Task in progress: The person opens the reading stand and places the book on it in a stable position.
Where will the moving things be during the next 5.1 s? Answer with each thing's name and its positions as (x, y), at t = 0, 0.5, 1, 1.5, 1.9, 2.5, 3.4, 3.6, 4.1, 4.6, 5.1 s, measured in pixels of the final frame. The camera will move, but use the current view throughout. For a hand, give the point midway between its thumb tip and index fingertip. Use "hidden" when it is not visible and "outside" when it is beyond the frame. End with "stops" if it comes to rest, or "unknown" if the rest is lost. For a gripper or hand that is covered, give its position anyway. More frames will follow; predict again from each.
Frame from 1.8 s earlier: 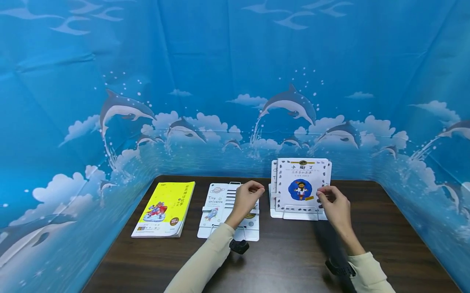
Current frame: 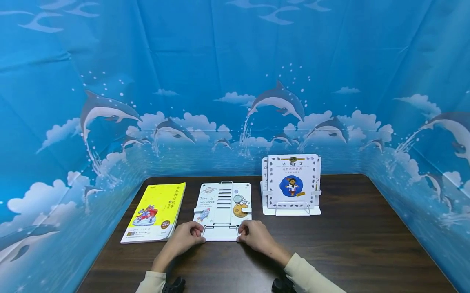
white space-themed reading stand: (222, 211) (223, 211) (223, 211) (223, 211) (223, 211) (223, 211) (221, 205) (220, 205) (219, 202) (216, 203) (207, 211)
left hand: (198, 236) (197, 237) (197, 237) (188, 217) (189, 205) (189, 204) (189, 194) (188, 190) (186, 186) (186, 184) (184, 177)
right hand: (234, 237) (234, 238) (234, 237) (245, 213) (246, 204) (245, 203) (244, 193) (243, 189) (241, 184) (239, 190) (215, 211)

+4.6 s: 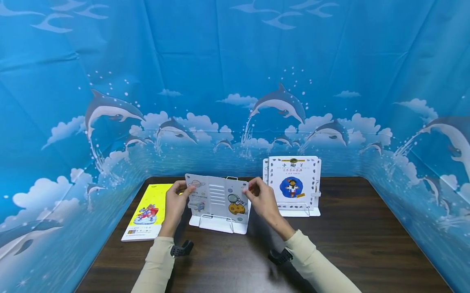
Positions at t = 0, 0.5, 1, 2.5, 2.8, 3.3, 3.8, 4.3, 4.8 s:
white space-themed reading stand: (217, 203) (208, 211) (203, 212) (202, 211) (203, 211) (206, 212) (207, 212) (211, 206) (218, 199)
left hand: (187, 183) (185, 177) (191, 173) (191, 207) (191, 207) (191, 208) (191, 209) (186, 204) (184, 185)
right hand: (240, 190) (216, 210) (197, 221) (190, 219) (199, 202) (215, 170) (210, 165) (222, 165) (234, 165)

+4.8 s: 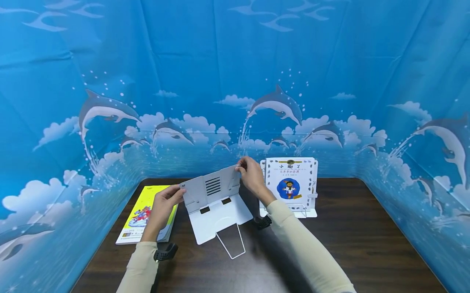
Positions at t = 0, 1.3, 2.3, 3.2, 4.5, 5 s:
white space-themed reading stand: (215, 200) (223, 194) stops
left hand: (180, 187) (190, 173) (191, 173) (191, 174) (191, 175) (189, 180)
right hand: (231, 166) (232, 192) (221, 255) (220, 242) (225, 213) (227, 211)

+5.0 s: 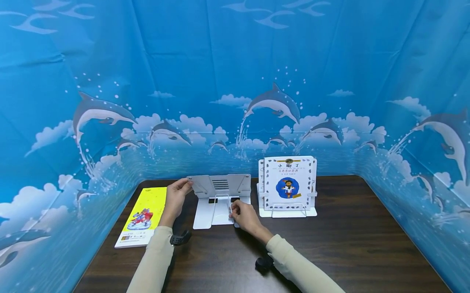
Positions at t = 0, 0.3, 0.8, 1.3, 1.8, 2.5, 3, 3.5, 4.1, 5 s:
white space-themed reading stand: (221, 198) (221, 199) (221, 200) (221, 201) (221, 201) (220, 201) (221, 204) (226, 204) (226, 204) (227, 210)
left hand: (187, 181) (186, 184) (187, 186) (185, 186) (183, 187) (184, 197) (195, 208) (226, 216) (241, 211) (220, 191)
right hand: (226, 212) (227, 213) (226, 213) (244, 191) (243, 182) (241, 173) (233, 167) (227, 163) (215, 164) (230, 172)

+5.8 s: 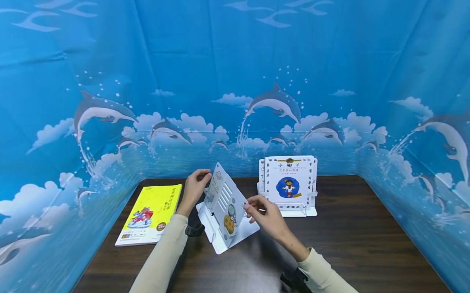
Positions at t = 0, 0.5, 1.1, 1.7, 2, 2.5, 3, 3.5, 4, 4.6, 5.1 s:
white space-themed reading stand: (225, 209) (225, 209) (223, 208) (220, 205) (221, 200) (222, 195) (223, 191) stops
left hand: (205, 173) (209, 176) (204, 178) (195, 179) (193, 179) (193, 181) (194, 181) (193, 179) (193, 179) (180, 187) (153, 205)
right hand: (240, 205) (235, 214) (234, 214) (236, 204) (239, 196) (243, 182) (243, 175) (243, 173) (244, 174) (236, 187) (201, 216)

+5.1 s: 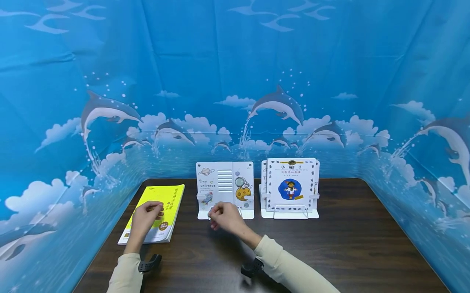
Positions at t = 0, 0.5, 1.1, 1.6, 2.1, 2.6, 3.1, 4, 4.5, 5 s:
yellow book: (154, 213) (154, 212) (156, 215) (158, 211) (164, 209) (167, 205) (173, 198) (209, 177) (222, 166) (224, 164)
left hand: (156, 205) (131, 217) (130, 224) (133, 220) (138, 216) (143, 212) (149, 200) (186, 185) (201, 175) (204, 170)
right hand: (204, 216) (185, 221) (175, 227) (175, 225) (180, 216) (181, 211) (189, 204) (226, 181) (241, 170) (242, 167)

